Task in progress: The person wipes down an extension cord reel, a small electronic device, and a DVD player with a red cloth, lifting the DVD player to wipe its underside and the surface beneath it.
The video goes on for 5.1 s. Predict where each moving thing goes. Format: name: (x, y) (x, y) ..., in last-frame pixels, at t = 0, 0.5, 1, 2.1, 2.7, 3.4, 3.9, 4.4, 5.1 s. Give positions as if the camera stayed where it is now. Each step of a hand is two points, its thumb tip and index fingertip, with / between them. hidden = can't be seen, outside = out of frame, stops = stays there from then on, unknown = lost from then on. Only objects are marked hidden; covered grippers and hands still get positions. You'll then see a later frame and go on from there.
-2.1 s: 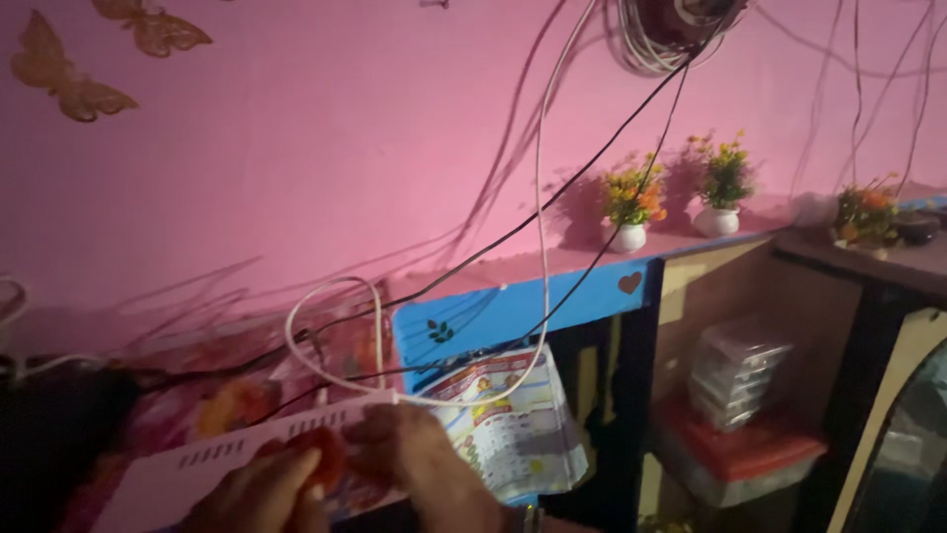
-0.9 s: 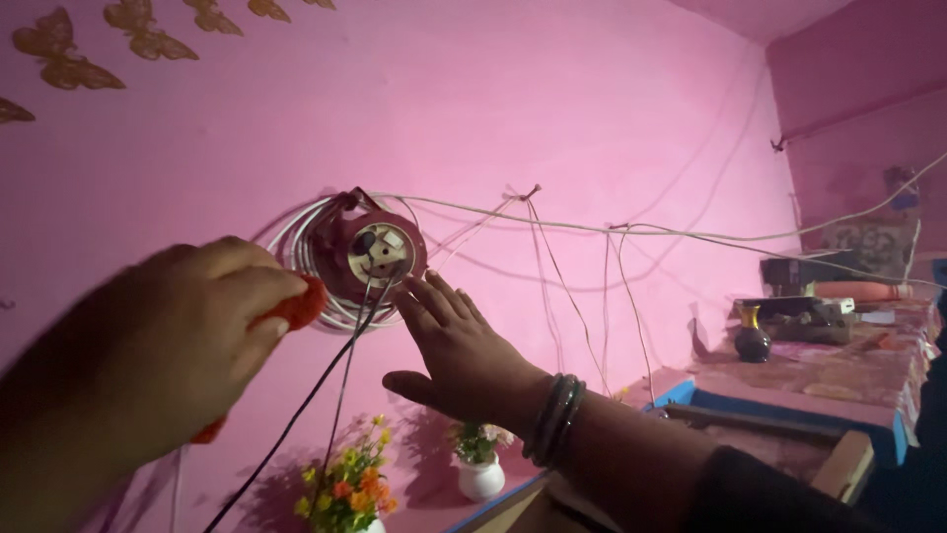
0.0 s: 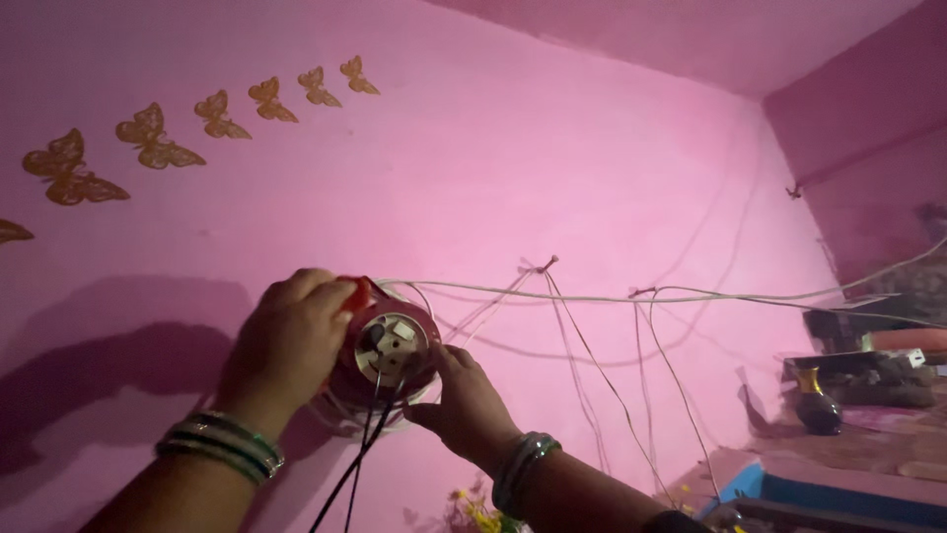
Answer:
red cloth: (354, 295) (366, 329) (364, 389) (357, 361) (323, 324) (316, 306) (362, 323) (356, 360) (378, 376)
left hand: (345, 309)/(348, 287) (364, 333)/(367, 339) (365, 387)/(365, 396) (351, 351)/(343, 352) (345, 334)/(335, 325) (340, 328)/(333, 310) (356, 335)/(357, 332) (371, 353)/(359, 361) (382, 401)/(383, 396)
right hand: (409, 412)/(426, 355) (412, 396)/(417, 354) (407, 396)/(413, 357) (417, 395)/(422, 338) (414, 398)/(426, 329) (411, 395)/(428, 325) (414, 392)/(428, 323) (417, 396)/(435, 324) (416, 396)/(435, 332)

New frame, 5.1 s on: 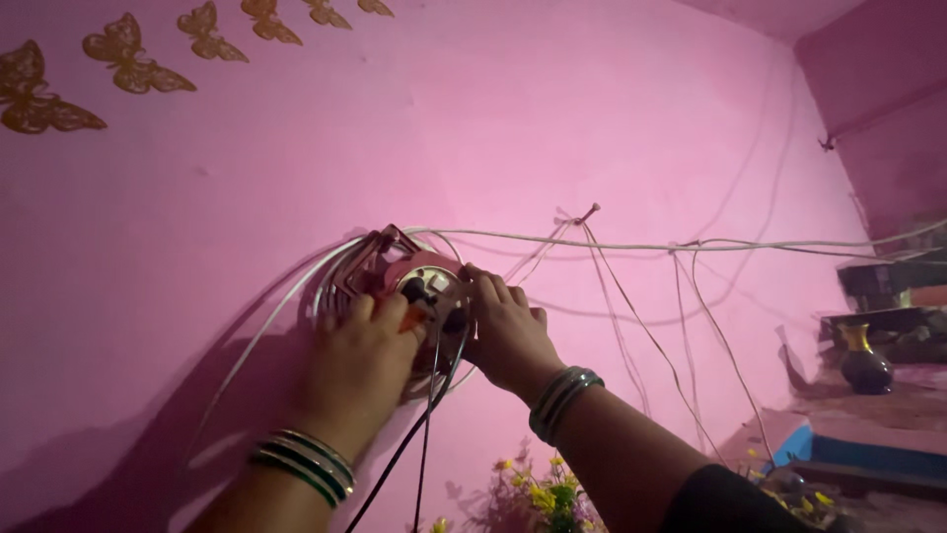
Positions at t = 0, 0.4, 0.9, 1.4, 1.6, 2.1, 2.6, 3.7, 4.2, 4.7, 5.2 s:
red cloth: (408, 318) (369, 386) (427, 239) (517, 207) (452, 221) (420, 239) (454, 251) (451, 255) (458, 266) (426, 253) (450, 249)
left hand: (415, 344)/(414, 339) (374, 348)/(389, 336) (413, 255)/(420, 182) (393, 304)/(390, 252) (393, 295)/(383, 250) (389, 305)/(388, 288) (388, 297)/(385, 261) (393, 293)/(388, 263) (393, 290)/(390, 268) (397, 305)/(389, 297) (395, 293)/(390, 281)
right hand: (447, 340)/(465, 273) (444, 344)/(467, 273) (437, 235)/(436, 228) (499, 214)/(535, 175) (454, 238)/(453, 217) (433, 250)/(423, 227) (459, 266)/(460, 262) (471, 280)/(454, 260) (461, 307)/(450, 278) (425, 289)/(427, 233) (451, 265)/(453, 240)

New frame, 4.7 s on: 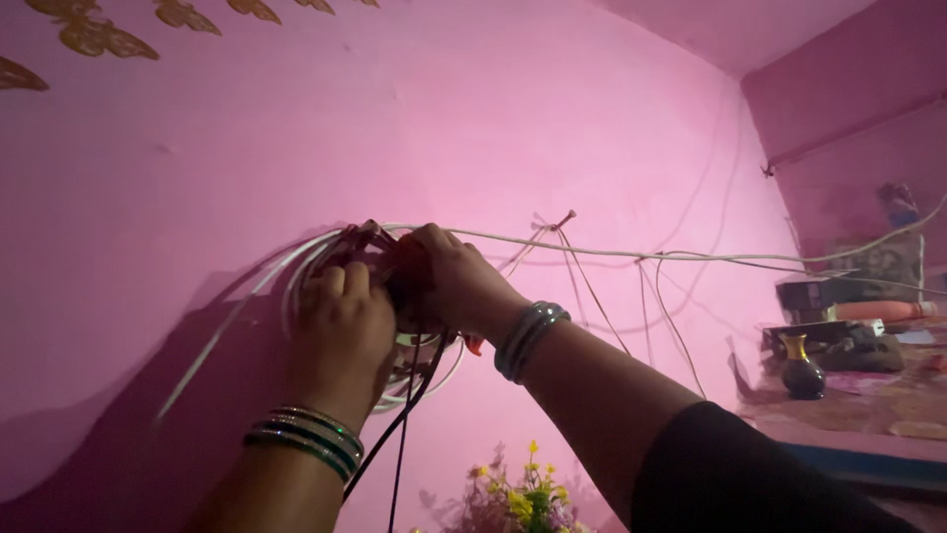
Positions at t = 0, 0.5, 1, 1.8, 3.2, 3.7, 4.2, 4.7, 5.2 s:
red cloth: (410, 266) (434, 263) (472, 310) (479, 338) (390, 198) (359, 222) (399, 231) (400, 244) (411, 261)
round red extension cord reel: (402, 301) (405, 302) (408, 297) (416, 298) (410, 306) (408, 307) (409, 304) (405, 308) (397, 324)
left hand: (381, 320)/(373, 311) (379, 308)/(374, 295) (381, 306)/(375, 281) (384, 301)/(378, 278) (379, 311)/(379, 285) (379, 319)/(382, 315) (377, 313)/(377, 307) (367, 313)/(368, 309) (367, 302)/(362, 290)
right hand: (409, 303)/(412, 246) (434, 279)/(437, 254) (456, 328)/(465, 299) (432, 367)/(500, 321) (411, 222)/(398, 189) (376, 234)/(372, 212) (420, 226)/(419, 218) (432, 240)/(446, 242) (445, 275)/(457, 263)

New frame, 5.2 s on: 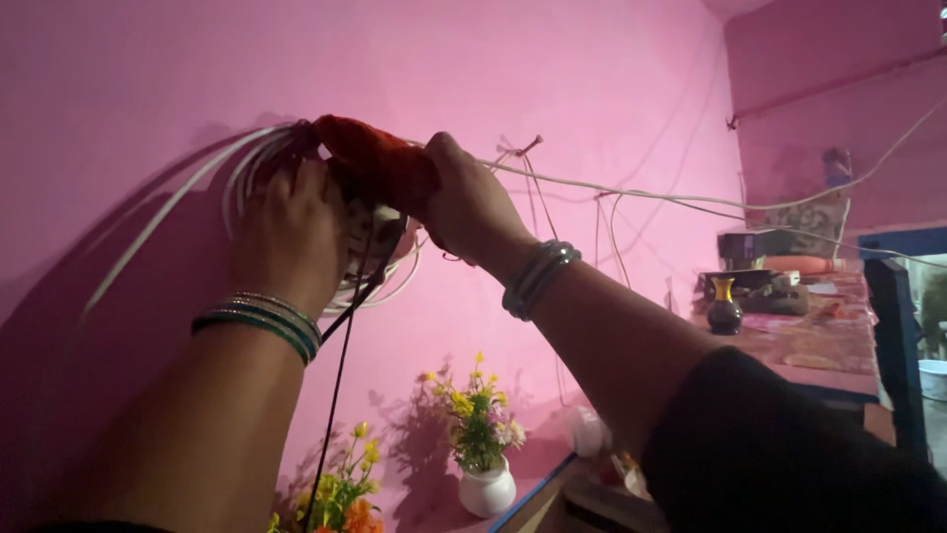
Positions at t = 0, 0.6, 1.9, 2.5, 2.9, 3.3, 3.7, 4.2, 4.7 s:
red cloth: (377, 160) (394, 213) (255, 158) (344, 193) (354, 215) (363, 232) (368, 241) (308, 142) (319, 228)
round red extension cord reel: (358, 225) (356, 226) (363, 212) (366, 190) (360, 200) (356, 204) (365, 205) (366, 195) (361, 198)
left hand: (327, 199)/(322, 187) (333, 201)/(335, 166) (262, 158)/(232, 101) (351, 227)/(336, 219) (339, 261)/(332, 265) (357, 271)/(353, 279) (358, 249)/(359, 218) (322, 183)/(299, 147) (320, 262)/(316, 248)
right hand: (412, 180)/(426, 169) (408, 196)/(416, 184) (399, 188)/(395, 137) (390, 255)/(387, 155) (387, 266)/(384, 161) (391, 258)/(387, 163) (384, 266)/(390, 162) stops

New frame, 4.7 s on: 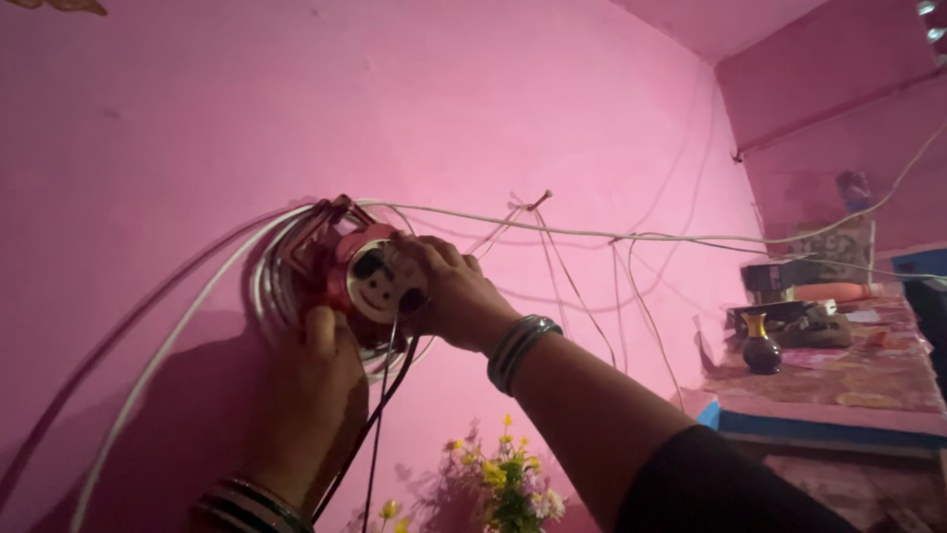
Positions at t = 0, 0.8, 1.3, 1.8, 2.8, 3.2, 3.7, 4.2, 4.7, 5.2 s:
red cloth: (333, 308) (362, 294) (357, 290) (361, 290) (349, 341) (120, 421) hidden hidden hidden hidden
round red extension cord reel: (373, 274) (368, 265) (369, 270) (368, 268) (364, 268) (353, 277) (263, 363) (263, 363) hidden hidden
left hand: (335, 341)/(331, 327) (360, 337)/(364, 307) (359, 319)/(347, 302) (355, 326)/(354, 326) (353, 339)/(348, 316) (111, 456)/(134, 434) unknown
right hand: (403, 337)/(401, 233) (391, 337)/(389, 231) (392, 337)/(392, 230) (395, 337)/(391, 232) (392, 338)/(392, 232) (386, 324)/(390, 236) (297, 394)/(330, 321) unknown

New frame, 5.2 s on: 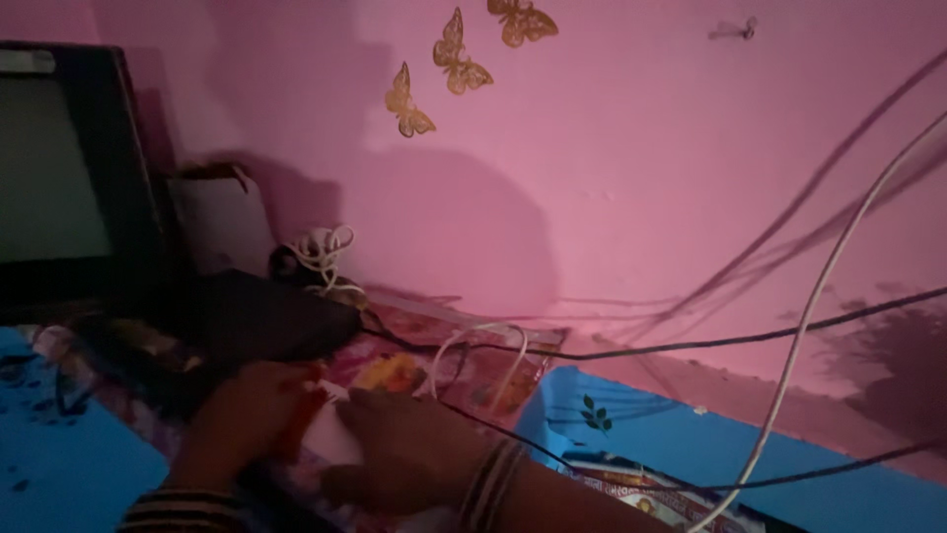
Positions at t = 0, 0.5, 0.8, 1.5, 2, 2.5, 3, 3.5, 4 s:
red cloth: (300, 410) (323, 402) (359, 453) (453, 441) (399, 406) (435, 431) (455, 492) (494, 452) (382, 434)
small white set-top box: (333, 440) (343, 450) (362, 465) (380, 458) (435, 478) (467, 500) (405, 494) (404, 491) (398, 502)
left hand: (313, 403)/(318, 377) (320, 375)/(332, 360) (351, 424)/(370, 420) (461, 506)/(463, 463) (397, 438)/(404, 414) (415, 459)/(445, 428) (441, 523)/(475, 449) (473, 488)/(484, 456) (367, 454)/(382, 428)
right hand: (317, 488)/(355, 431) (346, 477)/(364, 402) (353, 486)/(361, 416) (505, 424)/(499, 431) (478, 472)/(509, 464) outside/(523, 510) outside/(501, 490) outside/(500, 482) (450, 530)/(454, 484)

